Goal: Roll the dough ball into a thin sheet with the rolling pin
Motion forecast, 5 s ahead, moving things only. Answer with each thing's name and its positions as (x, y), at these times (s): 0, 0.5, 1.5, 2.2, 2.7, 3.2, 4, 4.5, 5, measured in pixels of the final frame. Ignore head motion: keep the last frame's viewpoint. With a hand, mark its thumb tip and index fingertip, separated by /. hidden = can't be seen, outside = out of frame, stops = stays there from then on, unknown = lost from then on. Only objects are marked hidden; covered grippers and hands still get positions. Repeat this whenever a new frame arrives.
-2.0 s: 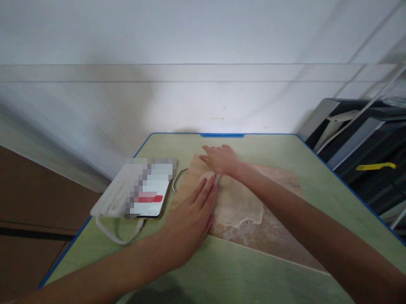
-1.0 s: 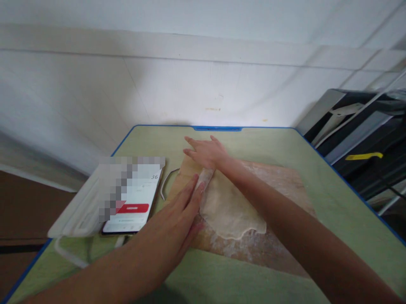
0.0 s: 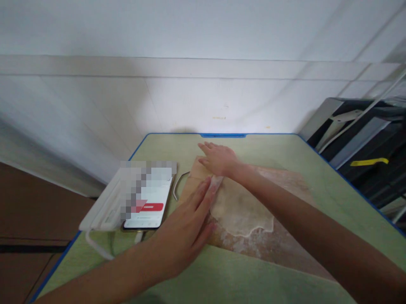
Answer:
wooden rolling pin: (215, 183) (219, 189) (215, 184) (218, 187) (207, 184) (203, 184) (218, 190) (207, 183) (207, 183)
left hand: (213, 222)/(220, 186) (216, 238)/(225, 199) (213, 233)/(225, 197) (206, 252)/(233, 218) (204, 244)/(227, 210) (203, 240)/(226, 212) (203, 242)/(228, 215) (196, 239)/(225, 207) (196, 234)/(222, 209)
right hand: (199, 159)/(198, 145) (215, 165)/(207, 153) (200, 160)/(192, 144) (207, 160)/(199, 144) (187, 156)/(181, 142) unknown

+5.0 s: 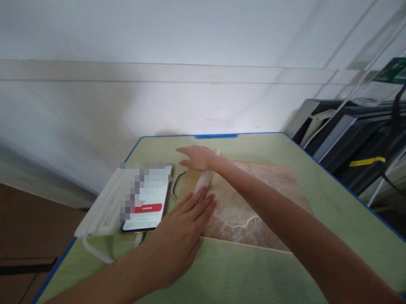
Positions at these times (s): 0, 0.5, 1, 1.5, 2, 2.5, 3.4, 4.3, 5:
wooden rolling pin: (204, 182) (214, 191) (206, 177) (210, 179) (225, 193) (208, 181) (224, 189) (199, 180) (222, 186)
left hand: (196, 230)/(219, 204) (208, 232)/(227, 213) (201, 208)/(201, 179) (207, 228)/(208, 193) (213, 234)/(211, 197) (202, 218)/(207, 184) (215, 245)/(221, 208) (202, 216)/(209, 186) (214, 233)/(220, 203)
right hand: (185, 164)/(183, 155) (228, 184)/(219, 172) (198, 152)/(200, 148) (207, 153)/(207, 154) (241, 185)/(242, 168) (195, 152)/(199, 148) (232, 169)/(225, 165) (175, 148)/(182, 151) (233, 172)/(229, 167)

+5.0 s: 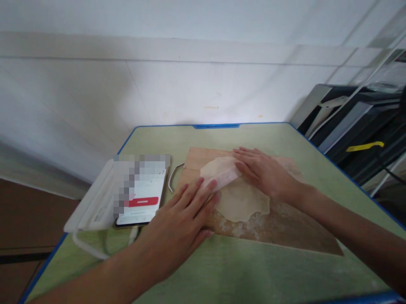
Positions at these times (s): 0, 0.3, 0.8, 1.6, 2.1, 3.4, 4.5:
wooden rolling pin: (221, 179) (216, 175) (194, 170) (220, 181) (202, 173) (217, 175) (229, 179)
left hand: (212, 227)/(220, 197) (210, 222)/(212, 186) (194, 205)/(201, 170) (210, 219)/(208, 183) (197, 209)/(199, 172) (216, 208)/(212, 173) (221, 159)/(218, 156)
right hand: (234, 164)/(229, 159) (225, 155)/(219, 152) (174, 142)/(182, 143) (239, 174)/(232, 163) (196, 145)/(196, 144) (221, 156)/(214, 151) (256, 183)/(250, 165)

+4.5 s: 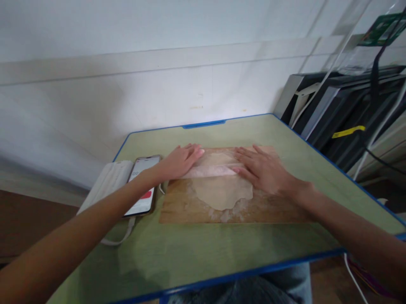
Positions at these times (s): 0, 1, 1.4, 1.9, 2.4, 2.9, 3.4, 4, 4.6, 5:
wooden rolling pin: (213, 171) (215, 180) (215, 178) (208, 183) (210, 177) (211, 175) (204, 181) (199, 183) (203, 181) (207, 178)
left hand: (203, 153)/(204, 152) (206, 153)/(205, 148) (219, 142)/(218, 142) (209, 149)/(208, 145) (222, 146)/(221, 140) (224, 145)/(221, 141) (214, 150)/(213, 146) (207, 150)/(208, 138) (215, 149)/(213, 138) (220, 146)/(215, 139)
right hand: (234, 170)/(231, 156) (233, 213)/(239, 180) (225, 220)/(230, 188) (221, 226)/(217, 197) (231, 224)/(208, 197) (239, 229)/(212, 194) (226, 228)/(199, 205) (213, 232)/(190, 209) (223, 230)/(199, 203) (233, 229)/(206, 193)

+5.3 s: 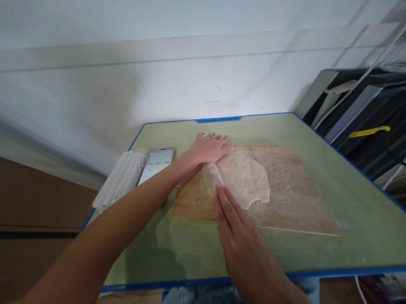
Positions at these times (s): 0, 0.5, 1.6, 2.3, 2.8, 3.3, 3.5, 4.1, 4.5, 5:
wooden rolling pin: (216, 178) (219, 176) (205, 183) (205, 185) (207, 187) (217, 182) (207, 186) (213, 186) (216, 187) (209, 193)
left hand: (232, 147)/(229, 137) (237, 146)/(231, 140) (224, 148)/(222, 142) (223, 148)/(221, 139) (226, 149)/(222, 143) (239, 148)/(231, 150) (228, 151)/(223, 148) (232, 152)/(227, 150) (230, 149)/(223, 151) (223, 155)/(217, 151)
right hand: (234, 231)/(212, 197) (244, 233)/(214, 199) (198, 233)/(187, 210) (199, 239)/(186, 216) (212, 236)/(194, 213) (227, 234)/(208, 205) (214, 239)/(193, 213) (226, 231)/(199, 215) (235, 224)/(207, 210) (213, 236)/(195, 226)

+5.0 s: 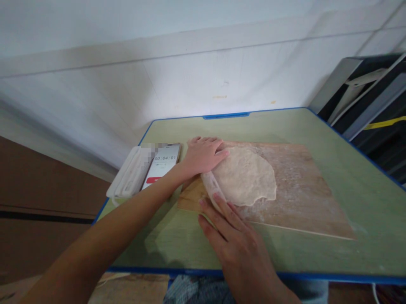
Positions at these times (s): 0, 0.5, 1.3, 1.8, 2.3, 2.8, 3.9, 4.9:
wooden rolling pin: (213, 187) (217, 186) (214, 182) (220, 183) (222, 184) (219, 184) (227, 181) (242, 157)
left hand: (228, 150)/(223, 147) (235, 150)/(230, 146) (241, 149)/(239, 148) (245, 140)/(244, 145) (246, 149)/(246, 145) (237, 144)/(237, 142) (249, 140)/(243, 146) (234, 148)/(238, 141)
right hand: (215, 228)/(198, 218) (231, 228)/(206, 215) (218, 230)/(198, 207) (229, 239)/(212, 207) (225, 240)/(211, 210) (226, 237)/(206, 214) (244, 227)/(218, 207) (259, 142)/(254, 135)

